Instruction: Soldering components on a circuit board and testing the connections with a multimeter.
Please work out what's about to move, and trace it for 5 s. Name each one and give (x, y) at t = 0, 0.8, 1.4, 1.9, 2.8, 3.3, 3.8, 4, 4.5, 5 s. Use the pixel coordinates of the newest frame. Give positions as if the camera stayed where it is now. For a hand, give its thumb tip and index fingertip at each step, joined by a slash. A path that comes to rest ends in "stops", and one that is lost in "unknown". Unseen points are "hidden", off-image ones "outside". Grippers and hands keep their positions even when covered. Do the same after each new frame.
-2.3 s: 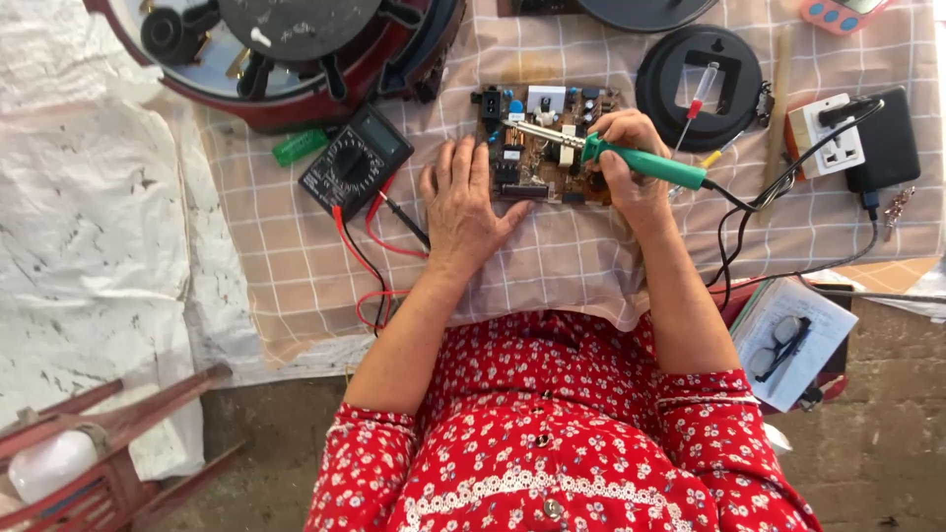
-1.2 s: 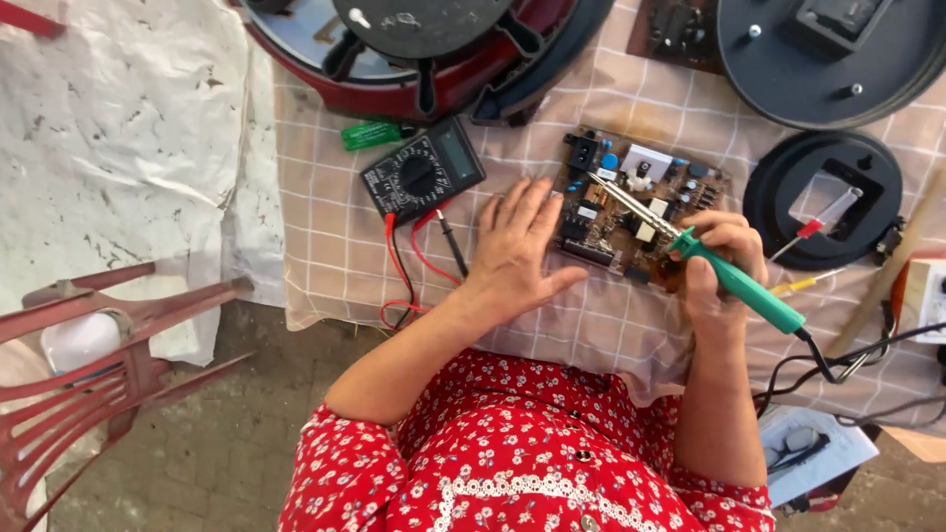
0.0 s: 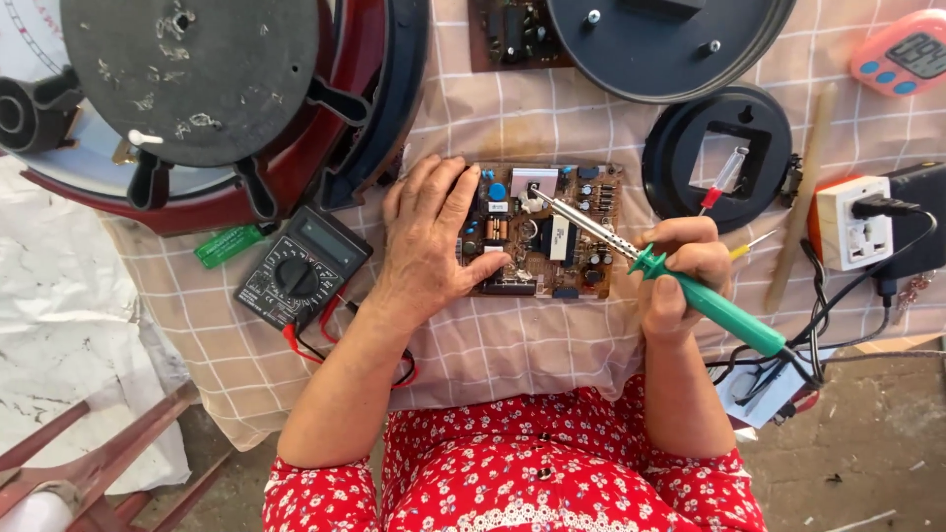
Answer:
green soldering iron: (668, 275) (671, 285) (702, 274) (698, 256) (731, 247) (711, 233) (711, 230) (711, 233) (737, 245) (698, 264)
right hand: (665, 281)/(675, 271) (670, 291)/(681, 281) (706, 274)/(706, 270) (686, 260)/(704, 250) (724, 249)/(739, 248) (703, 231)/(711, 228) (704, 231)/(707, 225) (709, 241)/(706, 225) (737, 250)/(739, 241) (682, 264)/(693, 256)

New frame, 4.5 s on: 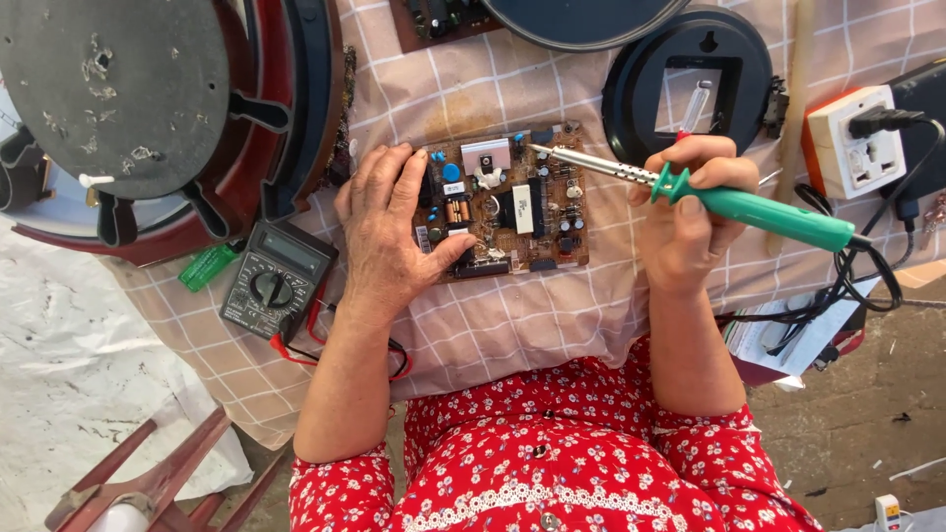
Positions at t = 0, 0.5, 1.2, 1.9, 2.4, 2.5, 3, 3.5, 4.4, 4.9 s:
green soldering iron: (695, 194) (655, 220) (646, 232) (711, 195) (721, 179) (723, 177) (727, 167) (729, 168) (758, 182) (736, 176)
right hand: (693, 199)/(700, 188) (635, 223)/(651, 211) (622, 229)/(642, 223) (709, 194)/(713, 191) (717, 175)/(725, 165) (719, 173)/(734, 156) (725, 167)/(734, 145) (728, 169)/(733, 155) (760, 181)/(766, 167) (730, 179)/(742, 162)

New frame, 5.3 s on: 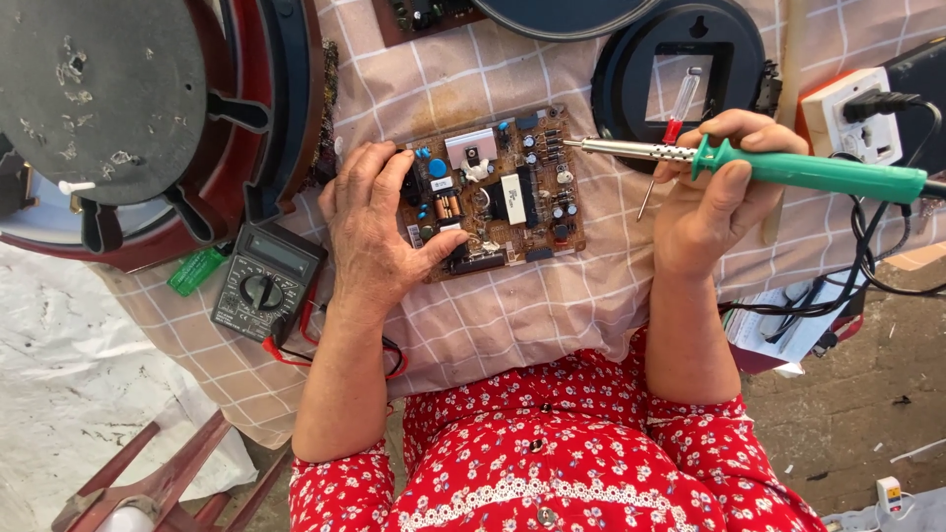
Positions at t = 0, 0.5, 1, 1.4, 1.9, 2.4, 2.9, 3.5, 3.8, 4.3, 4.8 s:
green soldering iron: (742, 164) (734, 156) (739, 159) (736, 173) (750, 179) (741, 172) (723, 208) (758, 184) (744, 183) stops
right hand: (741, 159)/(746, 147) (734, 153)/(740, 144) (730, 158)/(739, 145) (726, 168)/(735, 155) (743, 174)/(750, 163) (739, 166)/(742, 156) (709, 208)/(723, 190) (758, 181)/(759, 167) (741, 180)/(743, 167) stops

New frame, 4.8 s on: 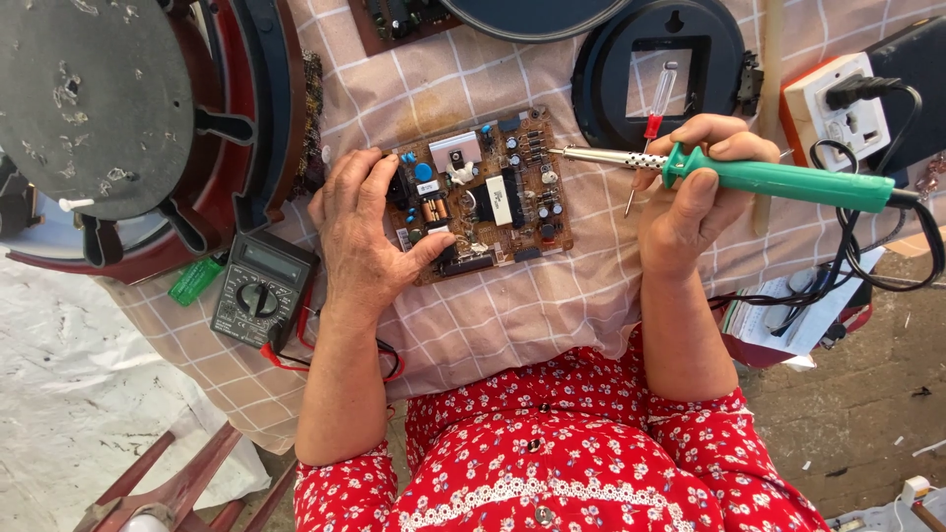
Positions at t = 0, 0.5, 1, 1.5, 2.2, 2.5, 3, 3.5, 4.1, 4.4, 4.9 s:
green soldering iron: (717, 171) (705, 195) (688, 194) (689, 198) (670, 201) (664, 210) (663, 210) (701, 197) (681, 186) (678, 176) (700, 194)
left hand: (452, 235)/(393, 160) (450, 234)/(393, 160) (451, 234)/(393, 160) (451, 241)/(397, 179) (448, 233)/(399, 178) stops
right hand: (708, 170)/(713, 157) (698, 195)/(702, 180) (673, 195)/(682, 178) (674, 212)/(685, 188) (650, 213)/(660, 189) (638, 222)/(653, 198) (639, 222)/(655, 198) (704, 208)/(703, 185) (683, 191)/(681, 173) (678, 182)/(679, 164) (695, 198)/(695, 183)

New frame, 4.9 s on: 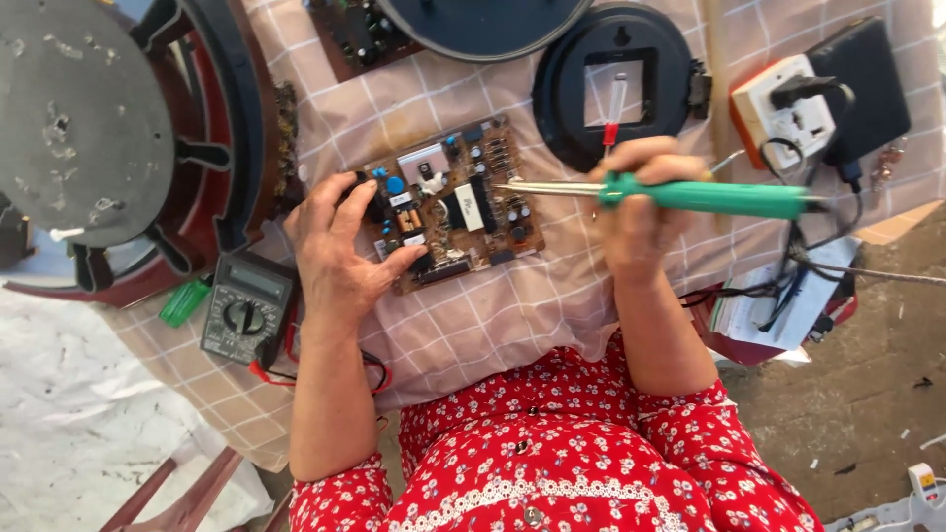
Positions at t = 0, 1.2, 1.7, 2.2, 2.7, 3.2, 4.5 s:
green soldering iron: (650, 194) (669, 185) (669, 187) (685, 180) (658, 164) (661, 161) (679, 171)
right hand: (644, 197)/(648, 184) (670, 182)/(673, 170) (667, 186)/(673, 172) (681, 171)/(686, 164) (656, 158)/(656, 152) (665, 151)/(663, 147) (676, 164)/(679, 157)

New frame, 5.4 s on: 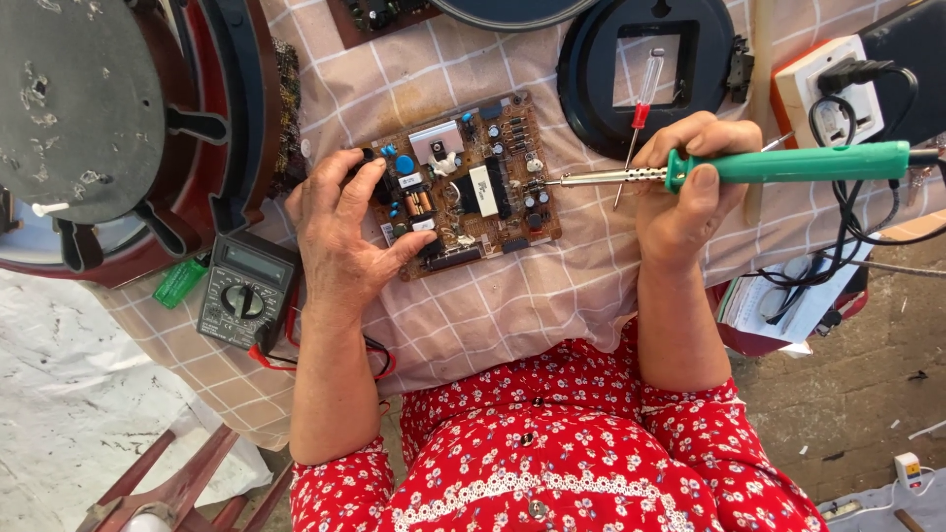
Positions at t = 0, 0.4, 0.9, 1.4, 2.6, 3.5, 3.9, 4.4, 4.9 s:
green soldering iron: (720, 170) (735, 175) (720, 181) (700, 172) (663, 242) (675, 211) (675, 200) stops
brown circuit board with silver heatsink: (463, 185) (462, 184) (458, 183) (446, 164) stops
left hand: (438, 231)/(379, 163) (436, 232)/(377, 163) (432, 226)/(374, 179) (419, 210)/(367, 163) stops
right hand: (701, 162)/(700, 151) (730, 169)/(717, 154) (719, 176)/(702, 161) (695, 176)/(679, 157) (636, 256)/(643, 220) (664, 214)/(657, 191) (668, 204)/(659, 182) (658, 203)/(649, 179) (665, 198)/(653, 179)

